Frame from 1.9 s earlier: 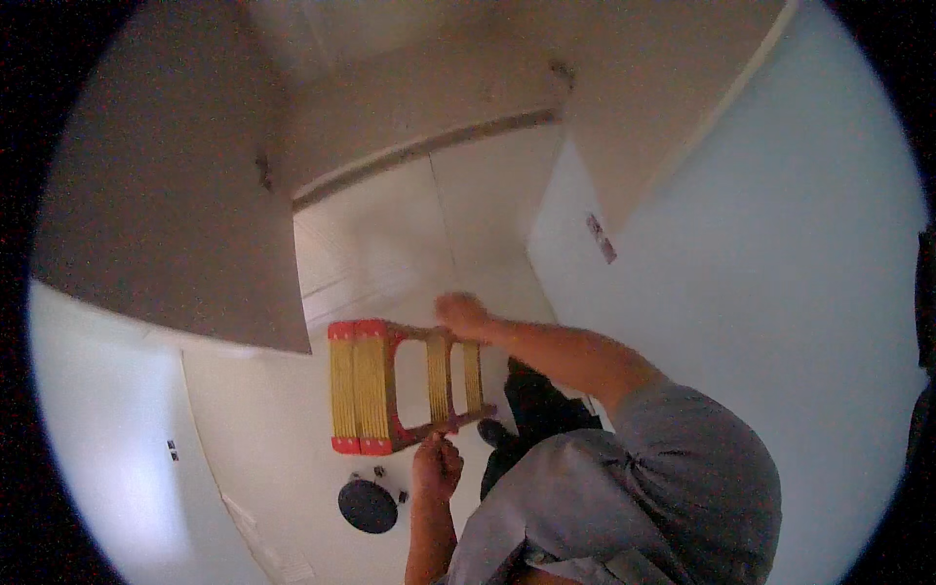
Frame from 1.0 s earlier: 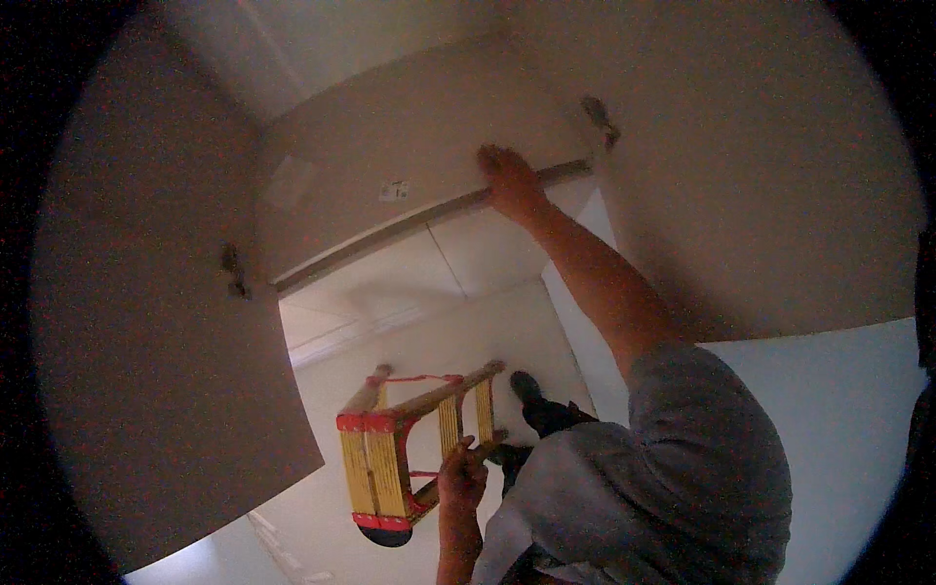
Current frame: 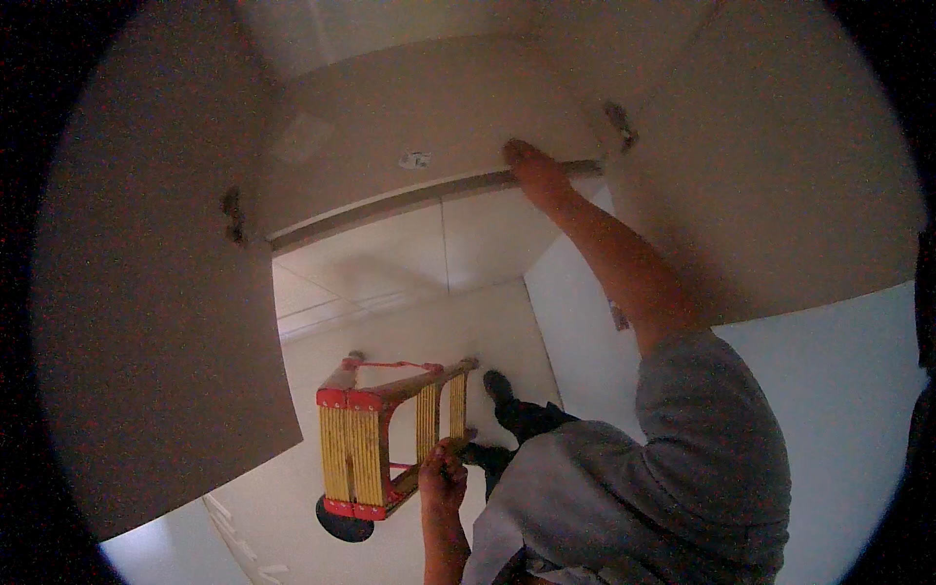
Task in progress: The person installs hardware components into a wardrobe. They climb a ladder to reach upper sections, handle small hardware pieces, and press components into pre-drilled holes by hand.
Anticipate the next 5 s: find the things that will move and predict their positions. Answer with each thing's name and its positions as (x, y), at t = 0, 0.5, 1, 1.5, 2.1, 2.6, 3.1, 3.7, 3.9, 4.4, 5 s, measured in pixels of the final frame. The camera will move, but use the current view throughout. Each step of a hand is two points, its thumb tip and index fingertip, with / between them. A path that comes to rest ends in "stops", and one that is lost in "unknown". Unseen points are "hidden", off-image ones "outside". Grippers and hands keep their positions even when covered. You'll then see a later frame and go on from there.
small white printed label: (415, 159) (415, 159) (415, 159) (415, 159) (407, 163) (349, 147) (312, 160) (362, 187) (362, 169) (346, 303) (399, 304)
pale square sheet: (301, 139) (301, 139) (301, 139) (301, 139) (301, 139) (301, 139) (281, 167) (328, 196) (317, 176) (314, 331) (381, 401)
left hand: (435, 448)/(447, 442) (438, 451)/(450, 445) (446, 464)/(455, 453) (454, 452)/(462, 444) (439, 469)/(445, 464) (443, 488)/(450, 481) (456, 492)/(461, 484) (413, 350)/(399, 338) (326, 223)/(353, 226) (347, 367)/(335, 352) (400, 409)/(398, 398)
right hand: (517, 166)/(507, 149) (524, 168)/(511, 153) (541, 170)/(524, 155) (540, 123)/(533, 123) (420, 171)/(417, 158) (355, 140)/(357, 135) (311, 152)/(319, 140) (367, 180)/(372, 173) (361, 160)/(370, 151) (352, 289)/(361, 296) (397, 287)/(406, 299)

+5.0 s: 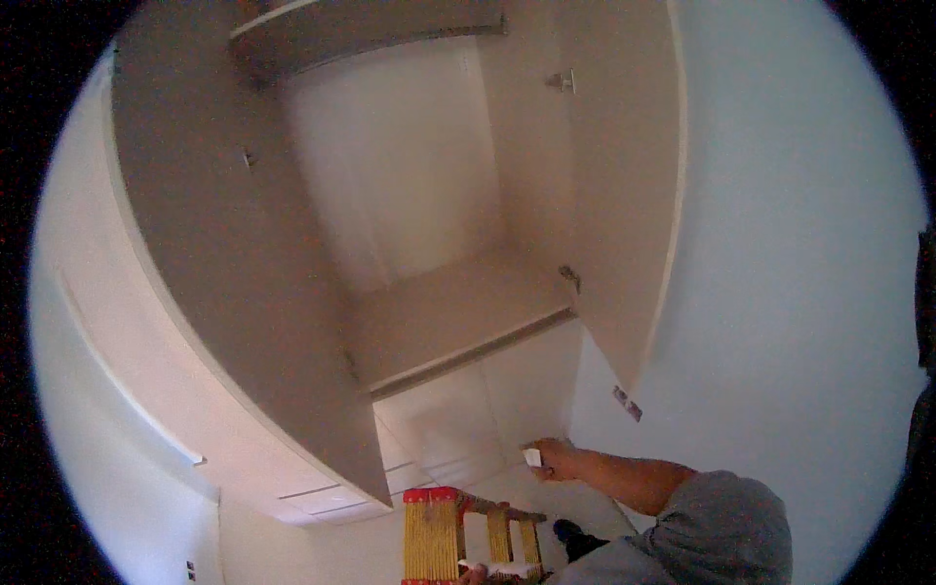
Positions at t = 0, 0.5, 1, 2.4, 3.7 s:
small white printed label: (532, 458) (461, 369) hidden outside (741, 219)
white printed sticker: hidden (153, 52) (153, 52) outside (742, 190)
pale square sheet: (500, 569) (479, 472) hidden (585, 561) (606, 536)
beige wardrobe door: (219, 219) (219, 219) (215, 158) (369, 307) (369, 307)
beige wardrobe door: (626, 161) (626, 161) (626, 161) (626, 161) (681, 173)
left hand: (519, 579)/(516, 567) (489, 483)/(488, 480) (545, 538)/(543, 534) (536, 536)/(538, 540) (568, 558)/(572, 570)
right hand: (522, 445)/(533, 458) (452, 368)/(456, 365) (370, 460)/(341, 440) outside (748, 200)/(747, 206)

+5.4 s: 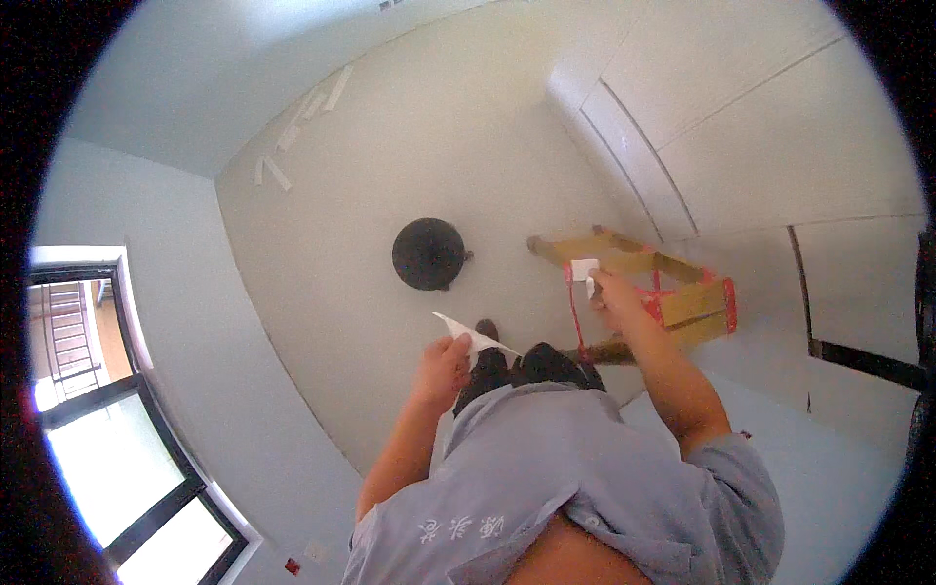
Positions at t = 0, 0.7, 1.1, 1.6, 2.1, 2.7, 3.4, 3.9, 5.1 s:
small white printed label: (591, 288) (547, 140) (438, 58) (332, 3) hidden hidden hidden hidden hidden
white printed sticker: (584, 269) (552, 133) (479, 45) outside outside (512, 55) (512, 55) (512, 55) hidden
pale square sheet: (474, 335) (460, 131) (432, 68) (340, 23) (310, 20) outside outside outside outside
left hand: (462, 332)/(461, 346) (435, 142)/(426, 155) (413, 67)/(408, 75) (330, 27)/(327, 34) (302, 23)/(303, 26) outside outside outside outside
right hand: (589, 268)/(585, 270) (556, 139)/(554, 143) (491, 46)/(489, 49) outside outside outside outside/(564, 1) (661, 26)/(659, 31) (668, 19)/(677, 32)

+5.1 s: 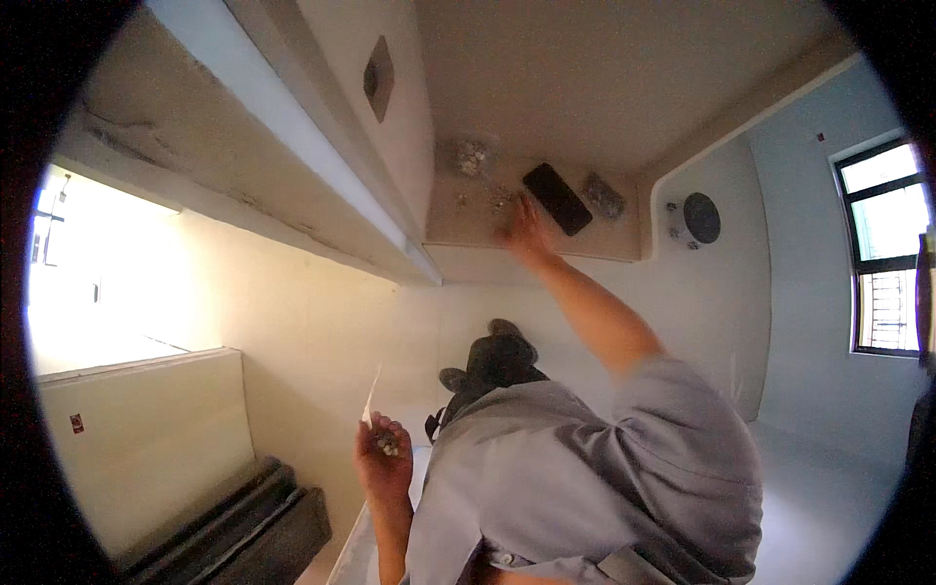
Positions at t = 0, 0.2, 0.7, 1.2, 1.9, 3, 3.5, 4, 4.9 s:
pale square sheet: (371, 395) (367, 392) (395, 371) (387, 364) (363, 383) (360, 361) (353, 371) (334, 377) (242, 404)
clear bag of pale fittings: (469, 155) (469, 155) (469, 155) (469, 155) (469, 155) (469, 155) (433, 162) (454, 209) (239, 377)
handful of white-capped fittings: (386, 443) (376, 433) (404, 419) (396, 413) (381, 428) (370, 413) (368, 421) (359, 400) hidden
small bunch of metal fittings: (500, 197) (491, 188) (491, 213) (489, 213) hidden (476, 198) hidden hidden hidden
left hand: (358, 422)/(373, 416) (351, 414)/(366, 408) (377, 399)/(392, 393) (371, 393)/(385, 388) (357, 408)/(374, 403) (344, 394)/(361, 390) (339, 400)/(357, 393) (326, 388)/(341, 374) (239, 409)/(249, 408)
right hand: (498, 225)/(514, 195) (490, 197)/(502, 176) (490, 215)/(490, 194) (492, 218)/(499, 196) (482, 217)/(474, 204) (476, 171)/(471, 175) (450, 161)/(455, 155) (466, 199)/(466, 190) (242, 360)/(248, 358)

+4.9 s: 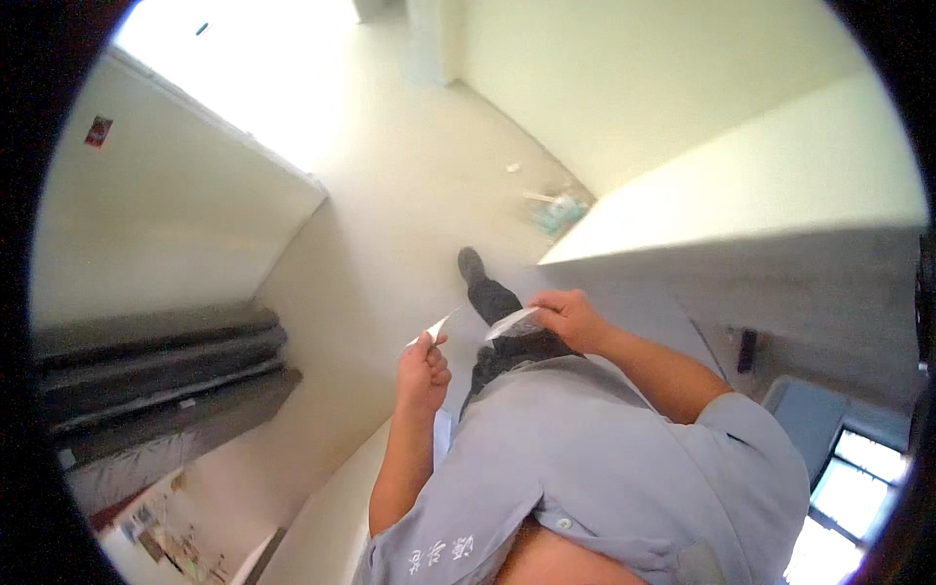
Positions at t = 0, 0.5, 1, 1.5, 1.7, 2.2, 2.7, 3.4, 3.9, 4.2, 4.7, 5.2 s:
pale square sheet: (433, 329) (334, 260) (350, 144) (273, 128) (256, 123) (238, 58) (222, 60) outside outside outside outside outside
clear bag of pale fittings: (513, 325) (391, 98) (347, 27) outside outside outside outside outside outside outside outside outside
left hand: (424, 331)/(442, 339) (311, 200)/(324, 216) (302, 76)/(309, 82) (248, 68)/(255, 70) (228, 66)/(235, 65) (222, 24)/(227, 22) (212, 24)/(216, 22) outside outside outside outside outside
right hand: (534, 311)/(530, 309) (421, 106)/(423, 111) (368, 29)/(371, 35) outside/(334, 4) outside outside outside outside outside outside outside outside

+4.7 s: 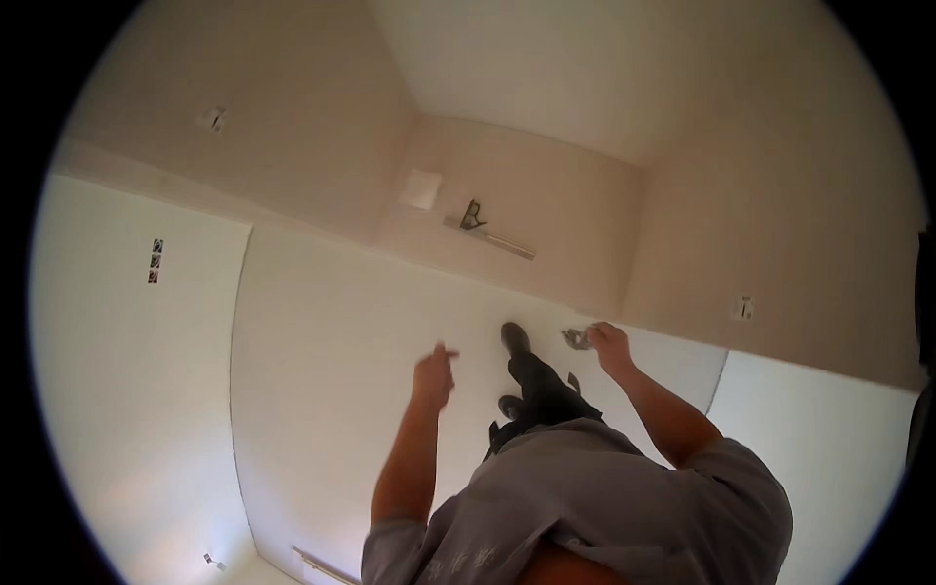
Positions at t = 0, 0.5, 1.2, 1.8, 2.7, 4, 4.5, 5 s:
clear bag of pale fittings: (576, 336) (519, 225) (544, 190) (544, 190) (544, 190) hidden hidden hidden
left hand: (439, 347)/(458, 359) (416, 435)/(433, 444) (426, 378)/(441, 392) (438, 382)/(454, 394) (422, 366)/(432, 363) (204, 288)/(211, 290) (227, 171)/(227, 174) (210, 163)/(221, 163)
right hand: (593, 332)/(592, 332) (531, 221)/(532, 221) (580, 243)/(573, 248) (564, 262)/(560, 265) (528, 262)/(530, 267) (254, 195)/(258, 192) (262, 186)/(261, 182) (284, 169)/(287, 163)

